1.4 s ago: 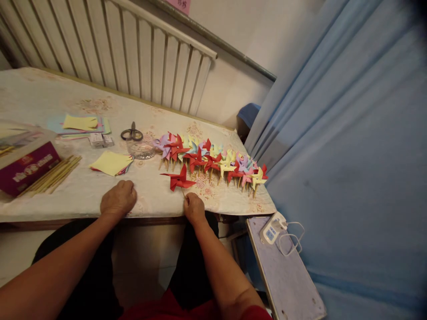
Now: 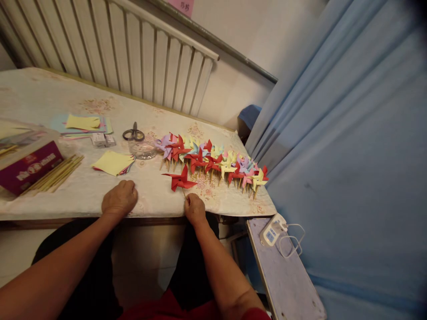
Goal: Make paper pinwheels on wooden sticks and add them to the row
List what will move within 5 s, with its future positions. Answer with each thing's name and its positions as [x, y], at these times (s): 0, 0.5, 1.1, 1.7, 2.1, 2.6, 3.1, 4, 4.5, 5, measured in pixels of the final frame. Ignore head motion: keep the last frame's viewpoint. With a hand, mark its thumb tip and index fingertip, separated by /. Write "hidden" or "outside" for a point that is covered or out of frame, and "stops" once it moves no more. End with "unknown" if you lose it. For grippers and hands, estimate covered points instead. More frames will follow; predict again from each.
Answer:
red paper pinwheel on a wooden stick: [181, 180] [181, 181] [181, 180] [181, 180] [181, 181] [176, 174] [173, 160] [167, 153] [165, 153] [161, 152]
left hand: [134, 188]/[132, 190] [134, 188]/[132, 189] [134, 188]/[132, 190] [134, 188]/[132, 190] [134, 188]/[132, 189] [142, 186]/[142, 189] [168, 180]/[167, 181] [167, 172]/[164, 175] [164, 172]/[162, 176] [163, 171]/[159, 176]
right hand: [189, 201]/[186, 201] [189, 201]/[186, 201] [189, 201]/[186, 200] [189, 201]/[186, 200] [189, 201]/[186, 200] [182, 196]/[178, 196] [173, 185]/[171, 185] [165, 178]/[163, 180] [162, 180]/[161, 182] [161, 179]/[162, 181]

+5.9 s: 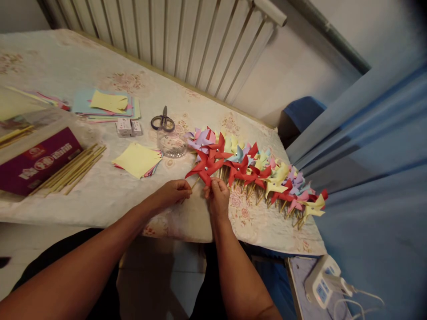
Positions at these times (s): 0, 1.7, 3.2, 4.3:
red paper pinwheel on a wooden stick: [206, 168] [198, 157] [193, 159] [183, 163]
left hand: [193, 194]/[189, 195] [197, 186]/[190, 187] [182, 176]/[184, 182] [163, 161]/[165, 156]
right hand: [213, 180]/[210, 180] [188, 191]/[190, 191] [187, 193]/[189, 192] [189, 195]/[190, 195]

